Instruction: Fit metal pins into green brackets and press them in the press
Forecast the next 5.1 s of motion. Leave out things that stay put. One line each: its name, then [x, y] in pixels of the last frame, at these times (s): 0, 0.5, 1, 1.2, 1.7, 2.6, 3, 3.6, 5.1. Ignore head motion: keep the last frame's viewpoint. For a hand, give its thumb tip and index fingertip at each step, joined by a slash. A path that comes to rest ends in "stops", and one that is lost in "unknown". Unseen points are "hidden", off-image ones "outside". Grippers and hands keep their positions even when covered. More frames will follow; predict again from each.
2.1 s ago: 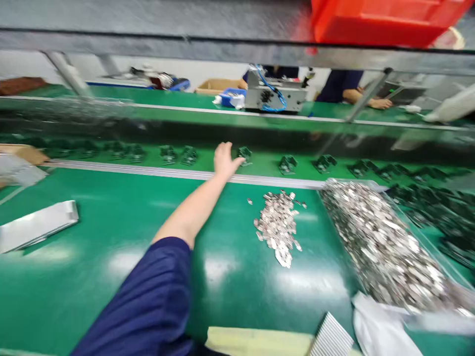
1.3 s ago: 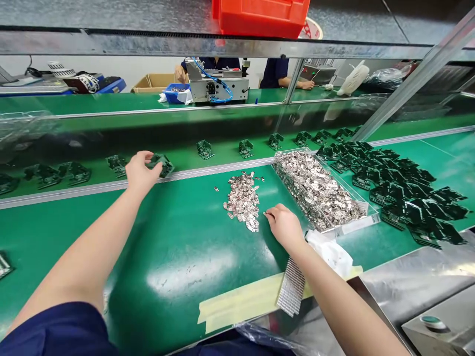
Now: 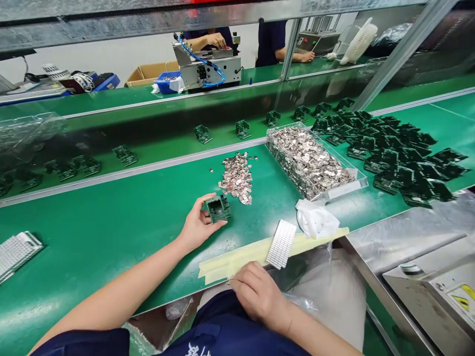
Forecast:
green plastic bracket: [218, 209] [267, 234] [269, 240] [269, 242] [266, 242] [289, 256] [301, 235] [300, 232] hidden
left hand: [226, 221]/[215, 199] [270, 248]/[264, 223] [265, 246]/[267, 227] [264, 246]/[267, 230] [263, 244]/[263, 228] [287, 254]/[283, 236] [301, 236]/[296, 221] [300, 234]/[293, 219] outside
right hand: [237, 286]/[227, 287] [283, 245]/[287, 237] [275, 246]/[282, 239] [275, 248]/[282, 239] [270, 246]/[278, 240] [304, 262]/[308, 262] [281, 266]/[274, 278] [294, 272]/[293, 281] unknown

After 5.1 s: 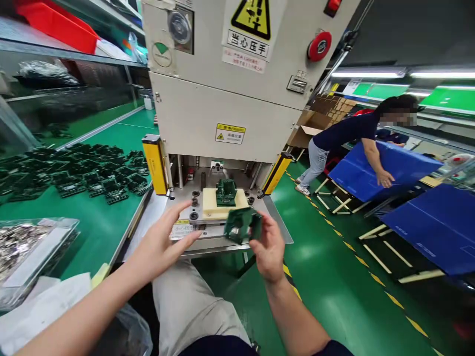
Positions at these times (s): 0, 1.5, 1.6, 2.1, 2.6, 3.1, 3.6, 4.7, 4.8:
green plastic bracket: [242, 225] [219, 193] [219, 193] hidden hidden hidden hidden hidden hidden
green plastic bracket: [226, 192] [161, 259] [161, 259] outside hidden hidden hidden hidden hidden
left hand: [199, 231]/[195, 203] [145, 284]/[161, 243] [144, 284]/[161, 243] unknown

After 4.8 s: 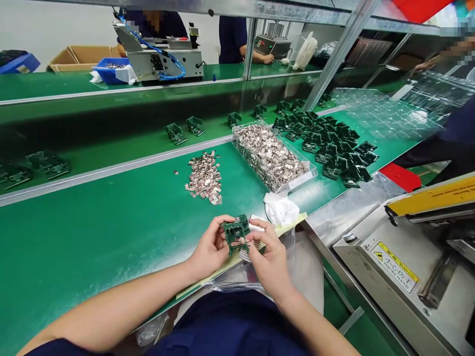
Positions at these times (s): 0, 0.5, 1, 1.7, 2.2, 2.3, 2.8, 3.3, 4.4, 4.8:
green plastic bracket: [237, 232] [238, 236] [239, 238] [239, 239] [237, 243] [239, 245] [267, 260] [260, 223] [264, 228] [266, 230]
left hand: [242, 247]/[234, 223] [241, 246]/[235, 225] [242, 248]/[237, 225] [236, 240]/[235, 226] [239, 244]/[236, 227] [241, 248]/[238, 229] [268, 258]/[265, 238] [268, 230]/[257, 213] [263, 231]/[260, 213] [263, 233]/[262, 215]
right hand: [246, 239]/[244, 242] [246, 238]/[245, 243] [245, 237]/[245, 243] [245, 239]/[245, 243] [241, 244]/[246, 248] [243, 246]/[249, 251] [275, 259]/[277, 262] [251, 257]/[247, 268] [275, 235]/[269, 235] [269, 231]/[266, 238]

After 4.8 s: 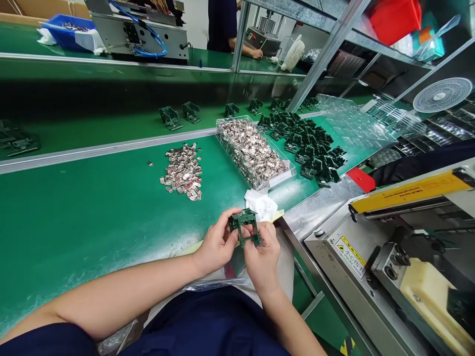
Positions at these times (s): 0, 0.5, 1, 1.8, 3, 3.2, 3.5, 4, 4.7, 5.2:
green plastic bracket: [463, 314] [463, 314] [463, 314] outside [296, 249] [293, 246] [222, 159] [148, 118] [158, 118] [158, 118]
green plastic bracket: [244, 226] [245, 226] [279, 251] outside [471, 309] stops
green plastic bracket: [18, 141] [18, 141] [18, 141] [18, 141] [18, 141] [18, 141] [18, 141] [18, 141] [18, 141] outside
left hand: [241, 230]/[241, 211] [245, 232]/[244, 213] [287, 260]/[287, 238] outside [325, 266]/[318, 246] [312, 258]/[314, 238] [213, 154]/[204, 135] [152, 119]/[135, 105] [62, 151]/[26, 137] [73, 138]/[33, 127]
right hand: [247, 228]/[244, 234] [260, 233]/[262, 223] [293, 253]/[297, 239] outside outside outside [433, 355]/[436, 336] [273, 212]/[271, 206] [152, 185]/[141, 178] [153, 268]/[152, 269]

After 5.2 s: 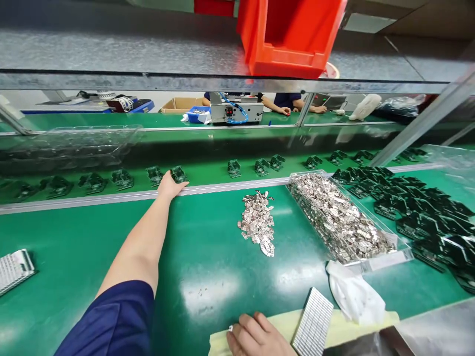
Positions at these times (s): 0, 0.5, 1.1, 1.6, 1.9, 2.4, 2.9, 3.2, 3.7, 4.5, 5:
green plastic bracket: [178, 176] [218, 221] [312, 308] [309, 318] [306, 318] [311, 332] [354, 337] [344, 315] [337, 312] [349, 331] [358, 348]
left hand: [189, 181]/[173, 173] [228, 230]/[213, 216] [326, 341]/[304, 288] [307, 322]/[304, 294] [306, 317]/[301, 295] [311, 332]/[303, 304] [357, 341]/[333, 302] [351, 324]/[324, 290] [337, 317]/[322, 288] [341, 332]/[334, 300] [346, 345]/[341, 310]
right hand: [234, 337]/[227, 333] outside [326, 330]/[319, 329] [313, 320]/[310, 323] [311, 322]/[312, 324] [313, 336]/[319, 346] outside outside outside [356, 345]/[348, 342] [363, 348]/outside

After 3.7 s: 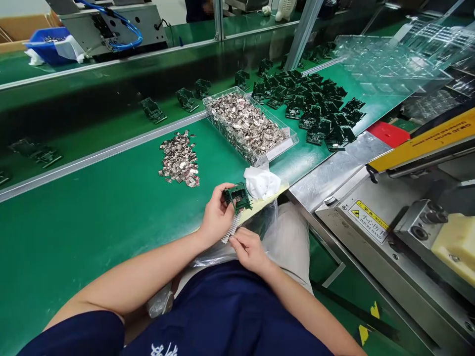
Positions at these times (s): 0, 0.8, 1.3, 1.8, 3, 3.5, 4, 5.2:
green plastic bracket: outside outside outside outside [326, 231] [298, 192] [129, 116] [136, 113]
green plastic bracket: [237, 197] [236, 203] [240, 210] outside outside hidden hidden hidden
green plastic bracket: [37, 152] [37, 152] [37, 152] [37, 152] [37, 152] [37, 152] [37, 152] [58, 153]
left hand: [239, 200]/[233, 187] [236, 207]/[234, 190] [238, 213]/[238, 194] [433, 291]/[453, 261] [330, 251]/[348, 226] [289, 208]/[309, 187] [135, 116]/[116, 110] [91, 156]/[62, 153]
right hand: [230, 237]/[231, 251] [245, 209]/[241, 211] [246, 208]/[254, 212] outside unknown

